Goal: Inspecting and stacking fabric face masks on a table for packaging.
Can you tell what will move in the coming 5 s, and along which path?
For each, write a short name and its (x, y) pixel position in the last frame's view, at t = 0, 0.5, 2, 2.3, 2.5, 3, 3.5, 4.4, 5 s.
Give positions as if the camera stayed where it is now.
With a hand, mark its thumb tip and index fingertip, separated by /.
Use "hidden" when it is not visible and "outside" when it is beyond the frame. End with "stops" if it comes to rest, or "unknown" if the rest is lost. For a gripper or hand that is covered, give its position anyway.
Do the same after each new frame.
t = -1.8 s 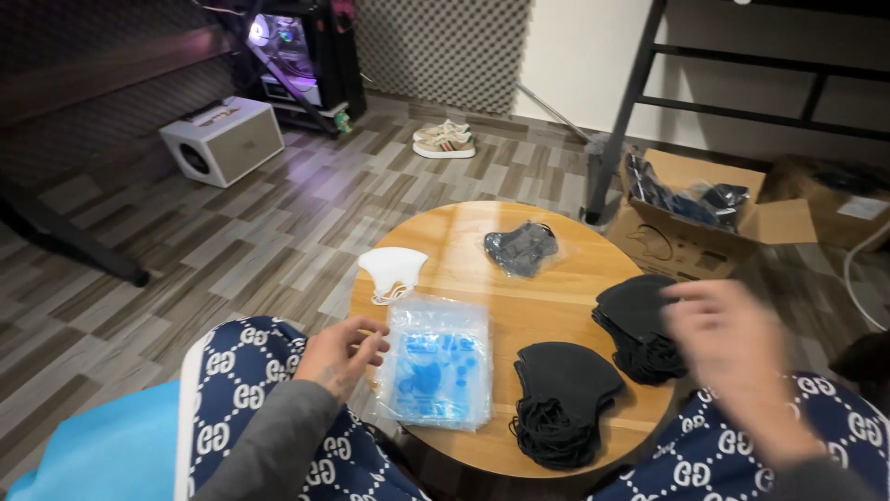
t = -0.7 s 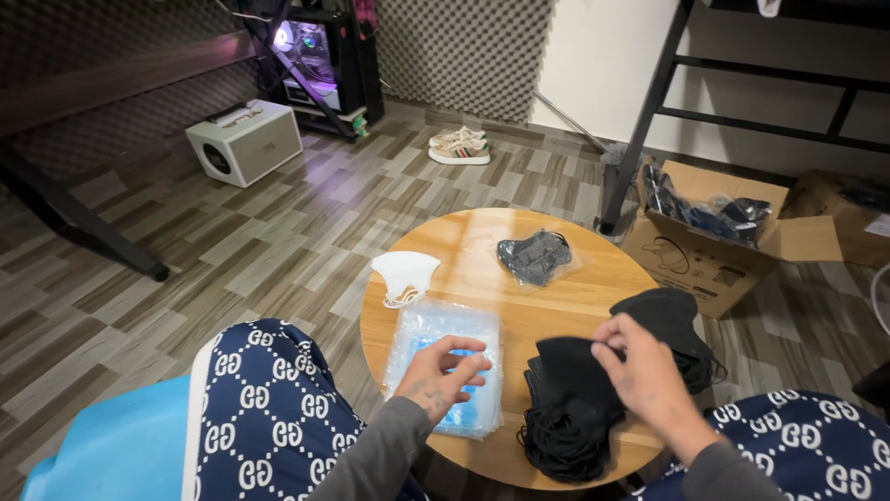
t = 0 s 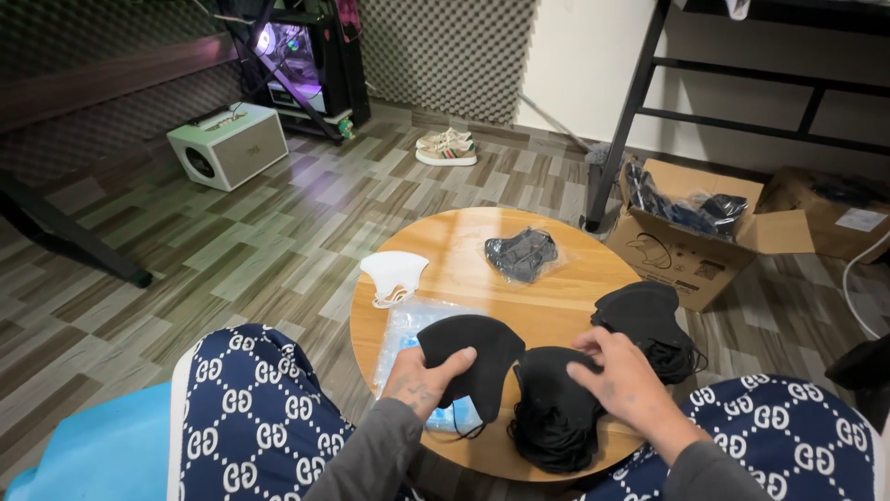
black fabric face mask: (473, 356) (460, 365) (441, 344) hidden hidden hidden hidden hidden hidden
black fabric face mask: (553, 379) (553, 379) (510, 371) (492, 362) (495, 364) (507, 365) (508, 368) (474, 363) (469, 363)
left hand: (473, 351)/(471, 351) (450, 355)/(449, 360) (455, 347)/(459, 354) (439, 321)/(466, 348) (451, 323)/(477, 353) (452, 319)/(470, 313) (461, 320)/(473, 318) (460, 345)/(459, 355) (453, 346)/(446, 354)
right hand: (566, 364)/(570, 345) (575, 401)/(587, 360) (542, 343)/(534, 343) (516, 331)/(523, 338) (516, 333)/(524, 339) (522, 327)/(517, 351) (520, 330)/(519, 355) (558, 369)/(563, 351) (564, 393)/(585, 352)

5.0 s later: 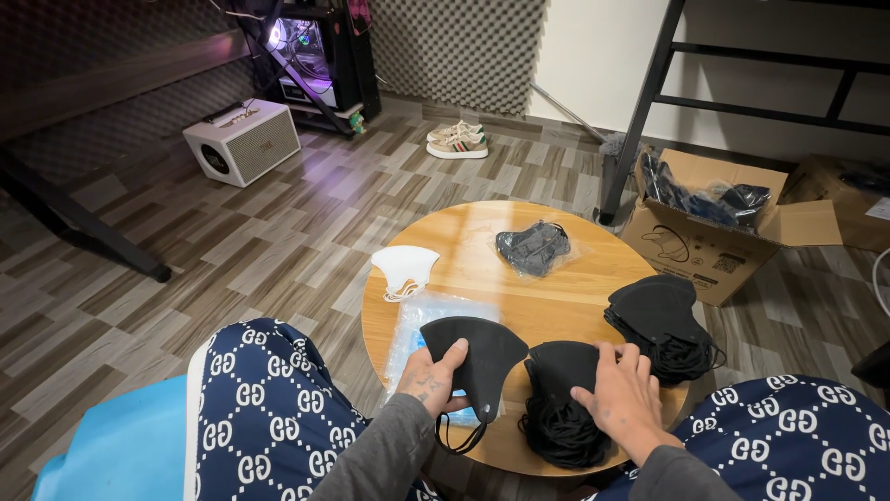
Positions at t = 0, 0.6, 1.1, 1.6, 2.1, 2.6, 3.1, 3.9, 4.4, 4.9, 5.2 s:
black fabric face mask: (563, 370) (563, 370) (563, 370) (560, 382) (491, 355) (499, 354) (511, 362) (495, 357) (486, 361) stops
left hand: (463, 339)/(456, 347) (461, 339)/(452, 348) (461, 339)/(450, 348) (459, 335)/(460, 340) (482, 347)/(486, 337) (465, 310)/(491, 334) (453, 312)/(472, 306) (485, 342)/(479, 353) (473, 348)/(466, 355) stops
right hand: (576, 388)/(598, 346) (584, 385)/(604, 350) (593, 378)/(610, 352) (569, 338)/(572, 363) (519, 328)/(528, 327) (521, 320)/(519, 319) (527, 319)/(504, 337) (541, 322)/(531, 330) (583, 390)/(602, 351) (588, 390)/(609, 351) (598, 371)/(608, 355)

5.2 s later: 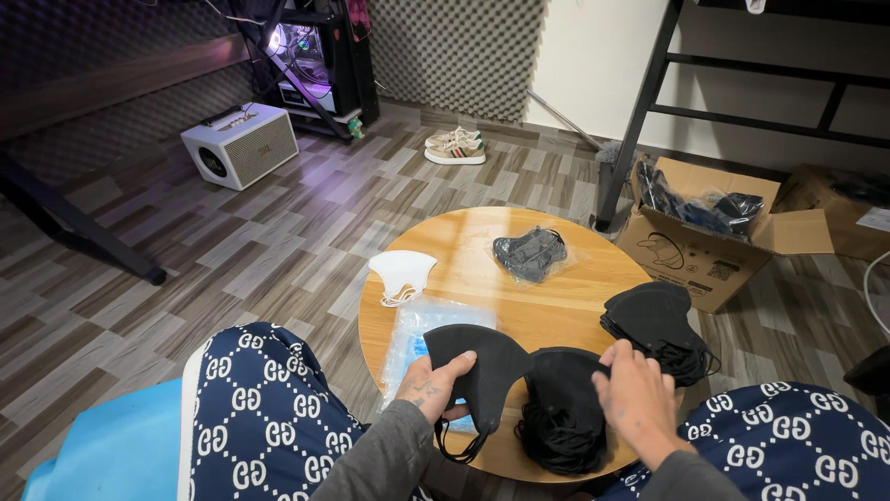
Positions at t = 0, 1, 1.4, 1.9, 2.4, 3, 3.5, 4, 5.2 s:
black fabric face mask: (567, 379) (489, 363) (494, 365) (501, 358) (507, 363) (509, 355) (491, 361) stops
left hand: (472, 353)/(457, 358) (480, 356)/(484, 351) (481, 343)/(493, 348) (477, 323)/(495, 339) (454, 308)/(473, 297) (459, 306)/(482, 322) (478, 345)/(482, 353) (479, 345)/(480, 352) (471, 346)/(473, 353)
right hand: (594, 377)/(604, 362) (516, 333)/(522, 330) (522, 334)/(527, 335) (528, 326)/(529, 323) (529, 334)/(518, 358) (531, 323)/(522, 335) (568, 360)/(571, 348) (577, 395)/(597, 356) (608, 365)/(608, 365)

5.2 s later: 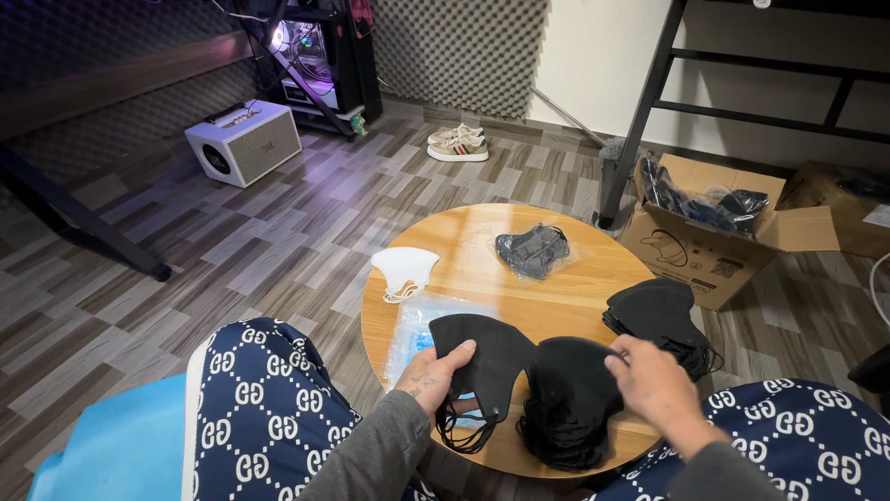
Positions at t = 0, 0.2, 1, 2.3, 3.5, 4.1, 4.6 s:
black fabric face mask: (573, 372) (586, 366) (512, 362) (513, 367) (478, 363) (478, 360) (471, 354)
black fabric face mask: hidden hidden hidden hidden (559, 374) (565, 374) (593, 361)
left hand: (472, 341)/(475, 348) (465, 339)/(466, 345) (501, 346)/(512, 346) (459, 304)/(478, 315) (462, 348)/(465, 362) (462, 346)/(464, 360) (459, 341)/(458, 343)
right hand: (610, 361)/(610, 361) (622, 346)/(608, 350) (535, 336)/(548, 344) (525, 323)/(511, 354) (574, 396)/(590, 355) (598, 371)/(607, 363) (618, 328)/(614, 343)

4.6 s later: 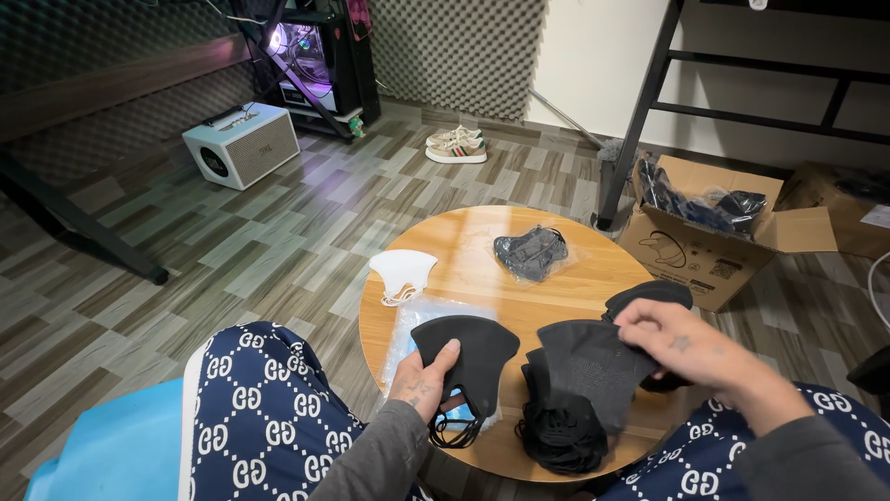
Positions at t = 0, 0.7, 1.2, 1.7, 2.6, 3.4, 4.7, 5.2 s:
black fabric face mask: (592, 363) (491, 360) (497, 366) (500, 364) (486, 372) (488, 365) hidden hidden
black fabric face mask: hidden hidden hidden hidden (561, 380) (570, 377) (500, 364) (511, 372)
left hand: (457, 343)/(457, 345) (484, 360)/(491, 349) (463, 325)/(487, 348) (448, 313)/(466, 308) (473, 350)/(477, 358) (472, 344)/(475, 354) (474, 333)/(493, 342) (478, 326)/(499, 337)
right hand: (617, 329)/(613, 344) (517, 333)/(525, 336) (518, 329)/(522, 334) (520, 331)/(505, 356) (577, 371)/(585, 356) (595, 379)/(611, 363) (533, 338)/(542, 347) (528, 330)/(523, 355)

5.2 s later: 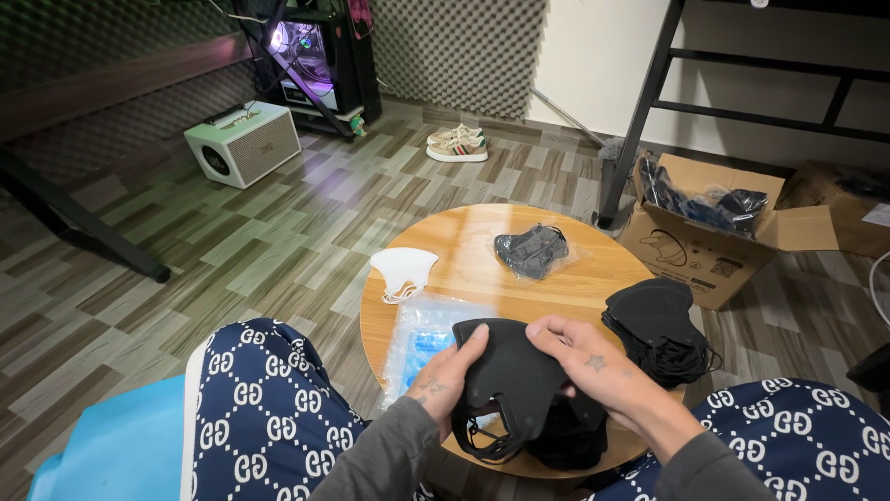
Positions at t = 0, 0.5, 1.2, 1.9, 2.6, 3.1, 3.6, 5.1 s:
black fabric face mask: (512, 369) (510, 366) (490, 364) (487, 360) (476, 355) (446, 336) hidden hidden
black fabric face mask: hidden hidden (566, 376) (566, 376) (578, 354) (518, 357) (505, 357) (508, 366)
left hand: (479, 323)/(499, 334) (459, 309)/(480, 310) (479, 345)/(486, 361) (472, 344)/(479, 363) (461, 338)/(463, 350) (466, 338)/(469, 345) (484, 336)/(493, 341) (463, 314)/(479, 311)
right hand: (528, 327)/(524, 352) (525, 328)/(526, 362) (578, 362)/(582, 353) (591, 398)/(611, 360) (617, 326)/(612, 340) (565, 336)/(553, 334) (542, 335)/(547, 338) (525, 326)/(520, 359)

